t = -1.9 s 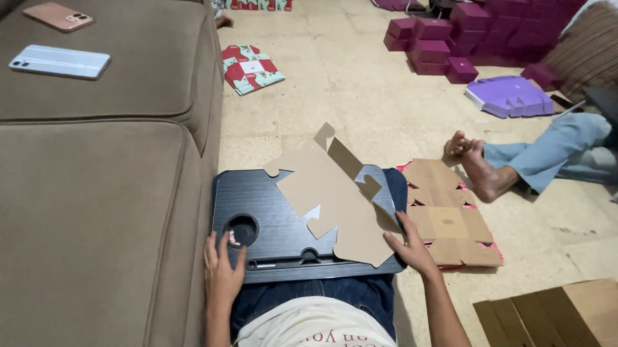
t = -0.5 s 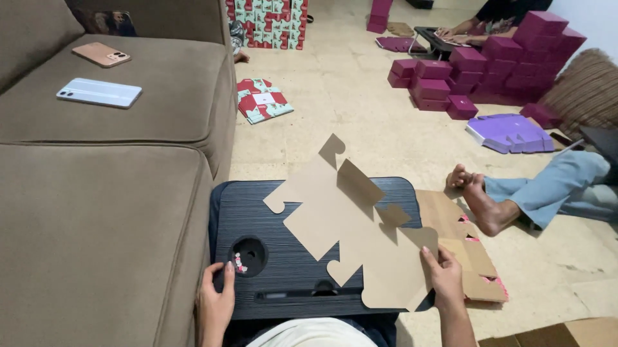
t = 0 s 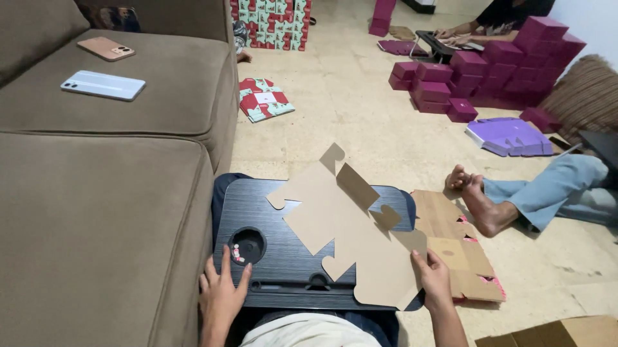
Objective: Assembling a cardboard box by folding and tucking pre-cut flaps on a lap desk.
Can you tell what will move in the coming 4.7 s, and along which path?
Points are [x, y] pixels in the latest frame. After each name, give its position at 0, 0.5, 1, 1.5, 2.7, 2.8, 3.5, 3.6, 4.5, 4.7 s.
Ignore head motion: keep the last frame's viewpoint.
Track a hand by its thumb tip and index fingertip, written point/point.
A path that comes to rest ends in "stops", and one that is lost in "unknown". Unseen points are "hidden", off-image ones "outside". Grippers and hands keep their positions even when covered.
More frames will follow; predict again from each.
brown wood-grain cardboard box blank: [346, 228] [344, 228] [345, 223] [340, 216] [343, 225] [343, 229] [346, 232] stops
left hand: [248, 268]/[225, 247] [250, 276]/[230, 255] [256, 279]/[238, 256] [284, 264]/[282, 240] [286, 221]/[293, 226] [289, 224]/[282, 212] [283, 234]/[286, 234] [284, 239]/[288, 235] [297, 248]/[298, 263] [296, 246]/[299, 264]
right hand: [414, 252]/[412, 246] [416, 252]/[417, 247] [413, 231]/[419, 225] [396, 194]/[407, 175] [294, 307]/[293, 307] [297, 294]/[300, 298] [305, 257]/[302, 275] [310, 254]/[308, 280] [310, 252]/[307, 276] [308, 248]/[311, 257]

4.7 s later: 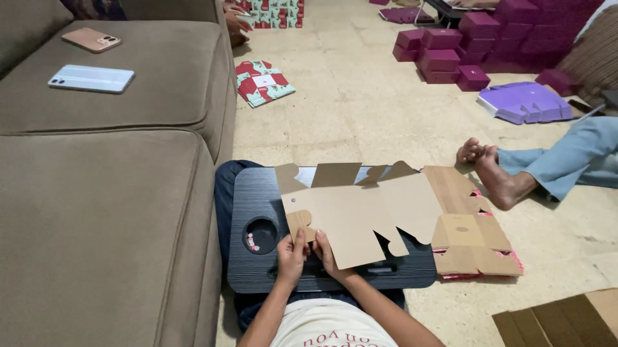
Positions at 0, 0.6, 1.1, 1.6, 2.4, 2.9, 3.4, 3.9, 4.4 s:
brown wood-grain cardboard box blank: [355, 212] [350, 212] [353, 203] [345, 209] [339, 211] [329, 212] [323, 210] [321, 211] [318, 210]
left hand: [302, 229]/[307, 246] [282, 229]/[288, 247] [298, 231]/[304, 237] [302, 235]/[303, 245] [305, 230]/[312, 249] [308, 232]/[314, 248] [311, 231]/[315, 247] [302, 230]/[307, 244] [318, 236]/[319, 247]
right hand: [314, 229]/[319, 239] [314, 236]/[319, 254] [321, 231]/[320, 250] [316, 233]/[313, 249] [320, 231]/[317, 251] [321, 231]/[315, 251] [323, 231]/[313, 247] [336, 234]/[324, 239] [332, 232]/[326, 245]

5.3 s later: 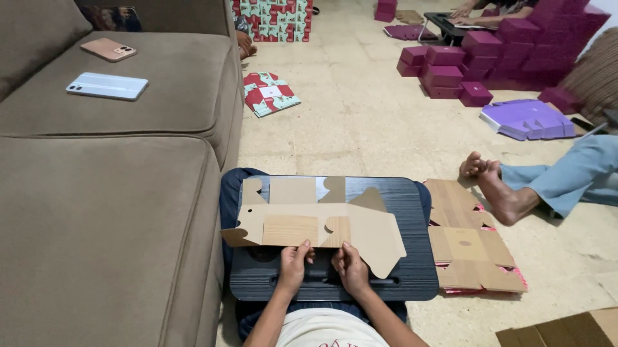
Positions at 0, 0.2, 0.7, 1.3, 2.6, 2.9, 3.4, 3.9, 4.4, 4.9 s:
brown wood-grain cardboard box blank: [319, 222] [319, 220] [319, 219] [324, 216] [317, 219] [315, 220] [312, 219] [310, 215] [321, 209] [318, 215]
left hand: [308, 242]/[314, 254] [306, 240]/[313, 251] [304, 239]/[312, 251] [311, 242]/[316, 253] [305, 241]/[312, 250] [303, 243]/[310, 250] [300, 243]/[307, 250] [295, 236]/[303, 245] [289, 212]/[301, 201] [286, 206]/[298, 198]
right hand: [345, 243]/[340, 258] [344, 241]/[339, 256] [358, 248]/[350, 249] [361, 241]/[357, 259] [385, 238]/[372, 251] [391, 237]/[380, 250] [395, 239]/[386, 252] [397, 241]/[385, 253] [393, 260]/[373, 245] [343, 274]/[331, 284]

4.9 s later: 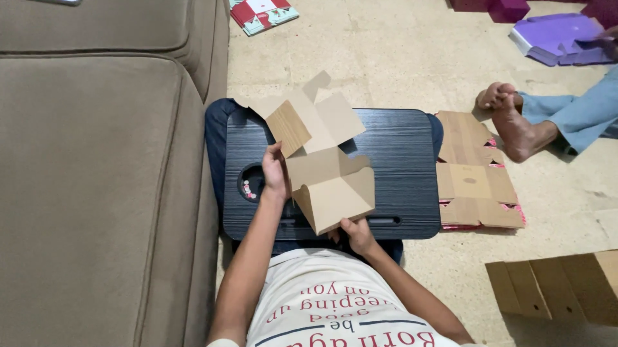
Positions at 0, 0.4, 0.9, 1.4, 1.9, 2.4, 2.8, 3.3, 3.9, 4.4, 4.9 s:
brown wood-grain cardboard box blank: [317, 154] [332, 149] [341, 143] [342, 144] [337, 144] [332, 143] [330, 141] [337, 144] [320, 144] [334, 161] [360, 129]
left hand: [281, 144]/[294, 135] [277, 153]/[287, 142] [325, 203]/[317, 211] [325, 201]/[315, 215] [323, 198]/[316, 215] [310, 192]/[312, 210] [308, 189]/[311, 207] [314, 193]/[313, 211] [320, 234]/[316, 233] [321, 183]/[323, 163] [336, 127]/[338, 137]
right hand: [342, 217]/[330, 226] [339, 213]/[333, 219] [338, 199]/[333, 223] [339, 196]/[335, 218] [340, 195]/[332, 216] [348, 194]/[335, 215] [339, 196]/[334, 219] [336, 198]/[334, 214] [386, 197]/[390, 206] [415, 181]/[425, 168] [486, 132]/[495, 125]

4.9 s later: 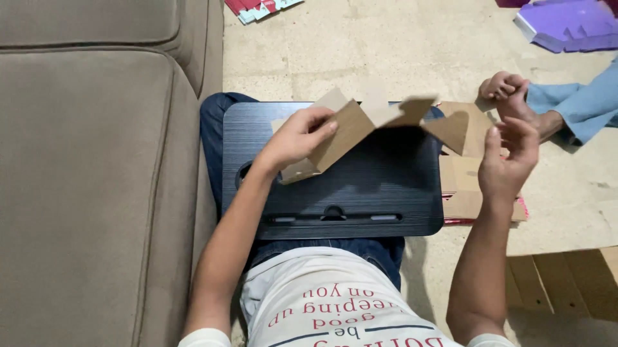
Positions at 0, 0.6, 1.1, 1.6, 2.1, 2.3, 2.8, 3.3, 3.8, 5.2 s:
brown wood-grain cardboard box blank: [362, 125] [334, 139] [329, 145] [305, 154] [302, 169] [308, 175] [308, 172] [309, 155] [299, 182] [298, 168]
left hand: [338, 124]/[339, 134] [329, 140]/[315, 119] [342, 167]/[321, 149] [340, 168]/[309, 143] [344, 181]/[317, 156] [356, 191]/[334, 164] [336, 173]/[319, 148] [344, 157]/[341, 137] [356, 220]/[332, 157] [334, 163]/[341, 160]
right hand: [494, 127]/[504, 120] [441, 198]/[396, 188] [473, 159]/[419, 162] [402, 173]/[389, 172] [358, 189]/[356, 206] [359, 186]/[354, 205] [412, 208]/[432, 181] [377, 188]/[396, 151] [390, 187]/[387, 154] [365, 156]/[372, 146]

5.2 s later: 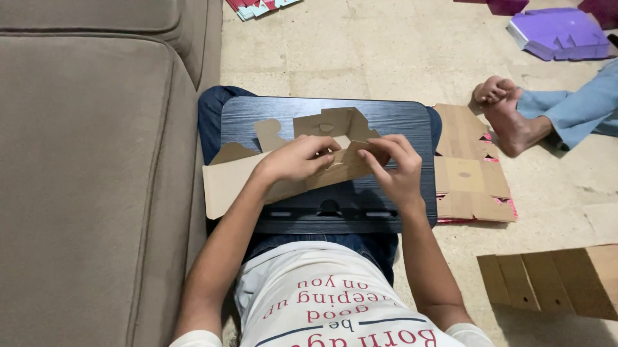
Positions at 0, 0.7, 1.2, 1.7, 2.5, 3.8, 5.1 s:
brown wood-grain cardboard box blank: [295, 162] [290, 161] [289, 165] [290, 166] [286, 167] [396, 86] [347, 158]
left hand: [330, 157]/[337, 155] [337, 168]/[339, 164] [335, 142]/[341, 117] [334, 146]/[338, 103] [358, 226]/[361, 201] [366, 220]/[370, 188] [302, 173]/[311, 171]
right hand: [361, 151]/[368, 141] [356, 161]/[350, 154] [355, 177]/[353, 172] [354, 178]/[353, 172] [345, 192]/[344, 181] [385, 174]/[381, 152] [380, 185]/[375, 193]

